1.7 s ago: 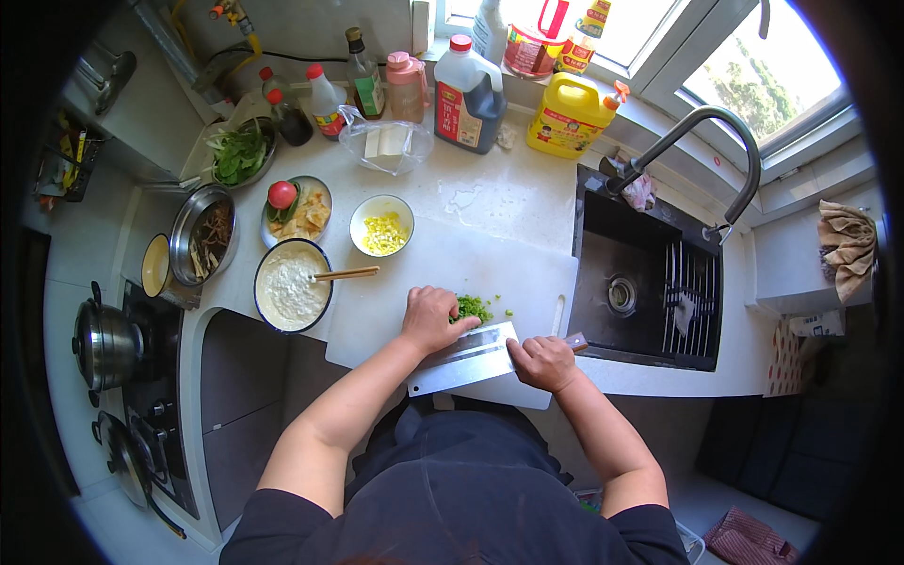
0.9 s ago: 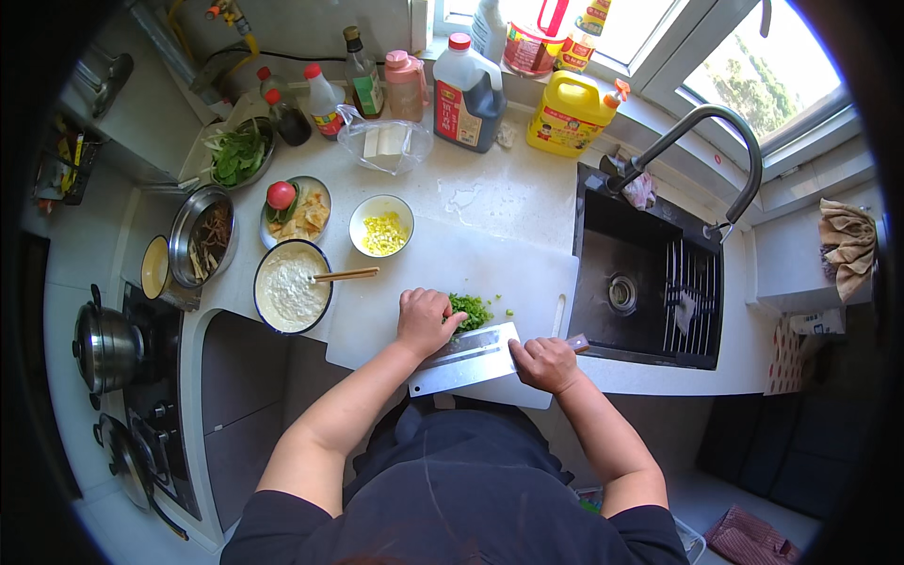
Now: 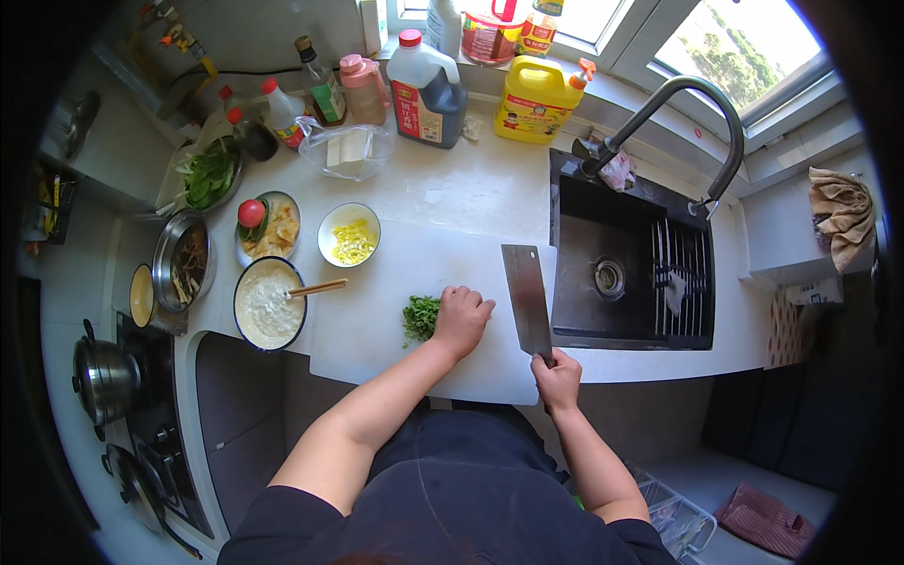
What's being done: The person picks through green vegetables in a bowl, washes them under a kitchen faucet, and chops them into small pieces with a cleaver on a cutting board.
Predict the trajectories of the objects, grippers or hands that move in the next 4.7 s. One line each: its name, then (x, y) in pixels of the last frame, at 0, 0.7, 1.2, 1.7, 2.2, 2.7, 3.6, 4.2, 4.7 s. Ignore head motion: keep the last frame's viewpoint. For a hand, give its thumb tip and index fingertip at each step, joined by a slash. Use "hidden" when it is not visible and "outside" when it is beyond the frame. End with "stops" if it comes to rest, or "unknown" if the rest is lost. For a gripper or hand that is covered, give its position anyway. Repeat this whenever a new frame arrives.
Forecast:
steel cleaver with wooden handle: (528, 304) (460, 338) (437, 342) (434, 357) (432, 350) (423, 355) (416, 349) (412, 347) (422, 352)
left hand: (485, 314)/(487, 308) (406, 336)/(407, 339) (402, 344)/(403, 338) (411, 345)/(406, 345) (402, 340)/(402, 342) (400, 349)/(399, 345) stops
right hand: (538, 358)/(537, 361) (500, 372)/(496, 364) (480, 376)/(477, 366) (472, 383)/(470, 374) (472, 383)/(471, 375) (470, 383)/(470, 378) (463, 379)/(463, 375) (461, 376)/(462, 373) (470, 380)/(470, 375)

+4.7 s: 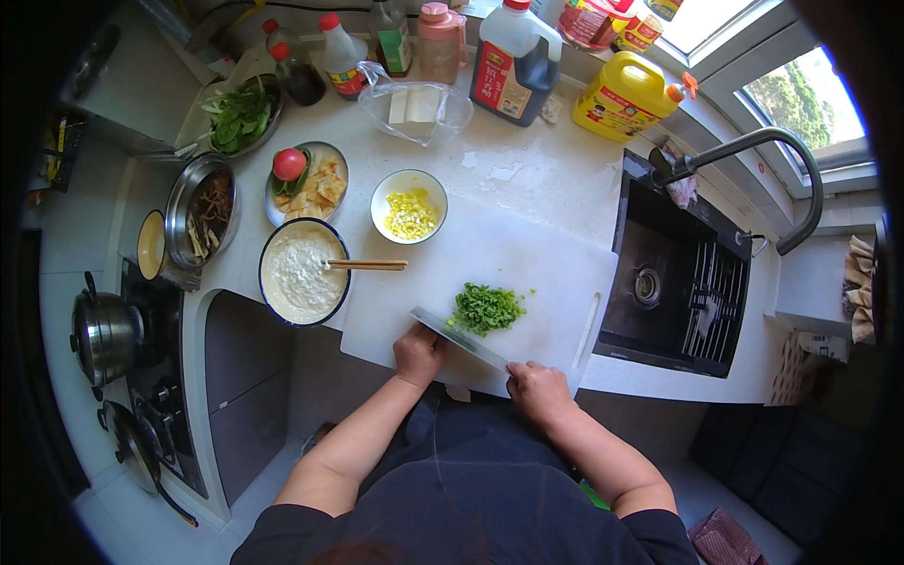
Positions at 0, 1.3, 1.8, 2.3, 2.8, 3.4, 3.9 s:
steel cleaver with wooden handle: (466, 342) (466, 334) (461, 336) (471, 335) (475, 361) (488, 364) (484, 357)
left hand: (439, 332)/(443, 325) (442, 326)/(443, 328) (440, 326)/(441, 325) (440, 323)/(442, 321) (429, 330)/(428, 320) (433, 316)/(432, 308) (447, 326)/(439, 321)
right hand: (512, 378)/(512, 373) (505, 373)/(503, 365) (503, 374)/(502, 367) (512, 376)/(510, 368) (523, 374)/(521, 356) (537, 382)/(535, 370) (524, 389)/(522, 380)

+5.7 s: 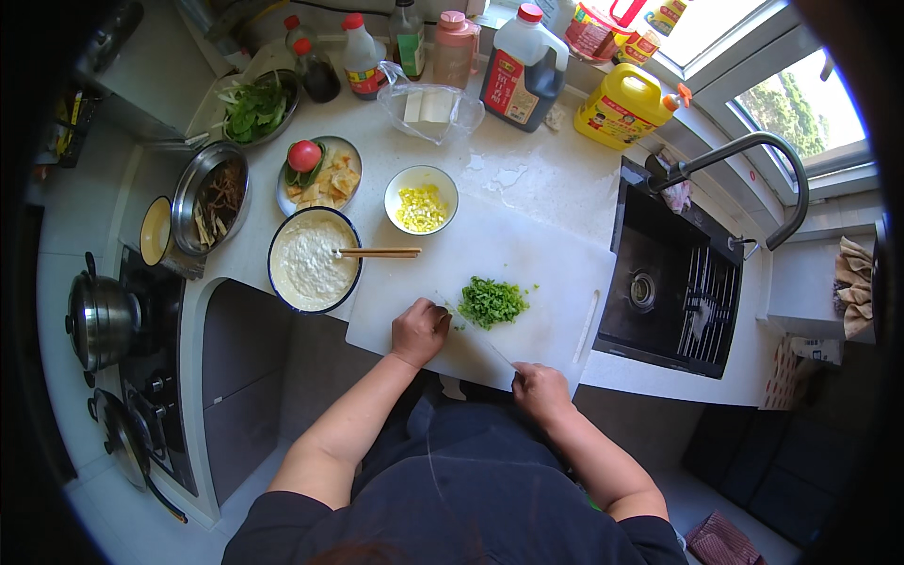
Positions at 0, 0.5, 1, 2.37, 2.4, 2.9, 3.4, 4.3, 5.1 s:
steel cleaver with wooden handle: (480, 347) (483, 335) (474, 345) (471, 340) (471, 341) (469, 324) (474, 338) (476, 343) (466, 342)

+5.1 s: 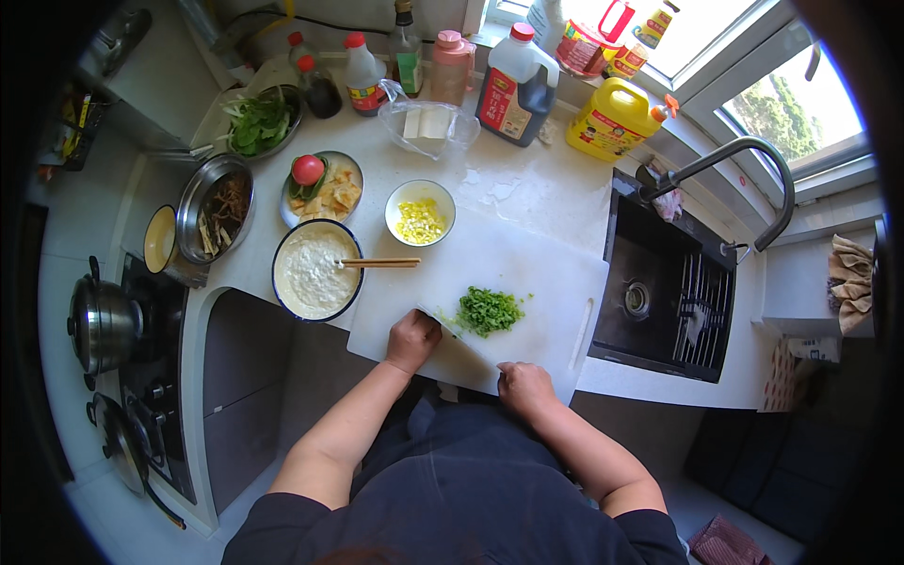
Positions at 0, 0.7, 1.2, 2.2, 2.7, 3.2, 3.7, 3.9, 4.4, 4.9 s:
steel cleaver with wooden handle: (463, 350) (473, 341) (472, 349) (467, 349) (504, 329) (527, 329) (537, 325) (542, 327) (523, 350) (527, 353)
left hand: (434, 324)/(434, 326) (444, 321)/(444, 324) (444, 321)/(441, 323) (441, 322)/(440, 322) (443, 317)/(440, 316) (496, 315)/(471, 309) (468, 298)/(461, 295) (463, 300)/(459, 298) (493, 318)/(468, 310) (471, 293)/(463, 294)
right hand: (504, 376)/(502, 374) (514, 372)/(509, 367) (511, 375)/(508, 369) (507, 372)/(505, 371) (533, 377)/(535, 379) (536, 383)/(547, 393) (552, 377)/(555, 386) (570, 368)/(568, 365) (571, 359)/(567, 346) (574, 362)/(572, 351)

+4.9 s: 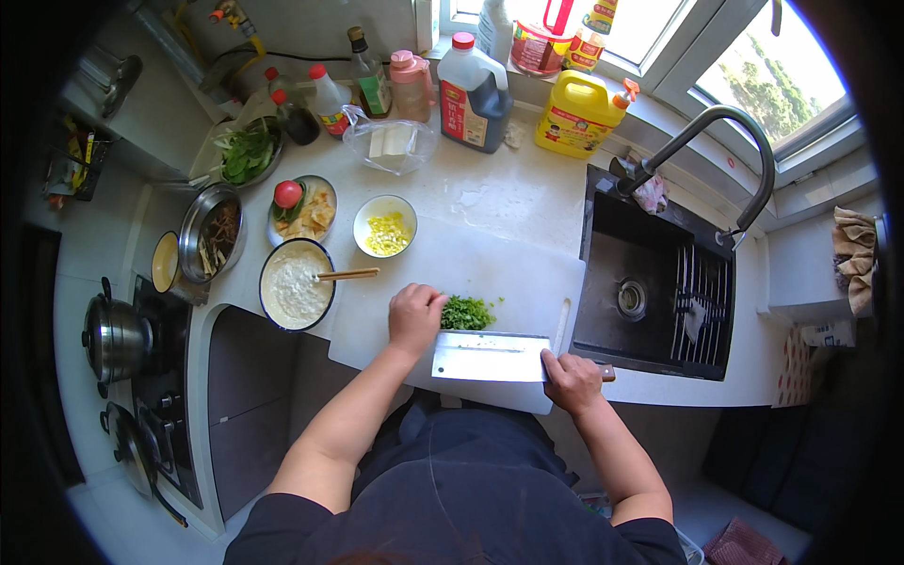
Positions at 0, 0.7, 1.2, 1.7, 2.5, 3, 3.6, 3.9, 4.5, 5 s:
steel cleaver with wooden handle: (500, 357) (518, 348) (484, 357) (471, 358) (344, 295) (338, 298) (332, 304) (339, 303) (340, 300) (328, 307)
pile of chopped green vegetables: (465, 314) (466, 315) (453, 305) (437, 294) (285, 289) (296, 290) stops
left hand: (441, 300)/(433, 301) (469, 333)/(442, 293) (481, 329)/(468, 297) (454, 324)/(450, 297) (273, 262)/(285, 255) (304, 273)/(294, 259) (304, 255)/(293, 253) (305, 264)/(295, 258) (264, 257)/(290, 248) (277, 261)/(287, 253)
right hand: (550, 364)/(546, 353) (518, 388)/(523, 400) (479, 395)/(483, 406) (464, 408)/(472, 421) (359, 346)/(370, 354) (349, 351)/(360, 358) (342, 357)/(351, 368) (350, 356)/(357, 366) (351, 355)/(359, 362) (346, 363)/(356, 367)

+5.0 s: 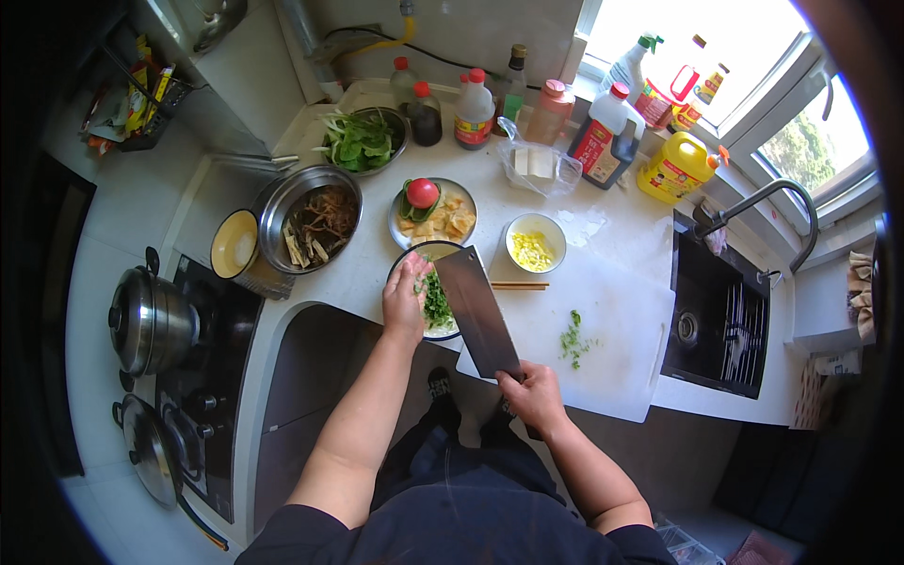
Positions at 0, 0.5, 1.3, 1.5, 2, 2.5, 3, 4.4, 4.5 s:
steel cleaver with wooden handle: (479, 316) (557, 317) (575, 363) (604, 353) (598, 362) (585, 390) (573, 373) (533, 343) (508, 325)
left hand: (410, 262)/(414, 255) (436, 271)/(427, 256) (527, 325)/(523, 320) (529, 320)/(526, 317) (529, 318)/(526, 313) (554, 344)/(568, 328) (540, 335)/(554, 313) (511, 311)/(508, 296) (478, 292)/(474, 281)
right hand: (499, 374)/(503, 377) (562, 374)/(560, 379) (607, 394)/(611, 396) (617, 394)/(620, 396) (608, 401)/(608, 408) (577, 427)/(580, 437) (563, 411)/(565, 422) (539, 397)/(539, 407) (523, 381)/(523, 390)

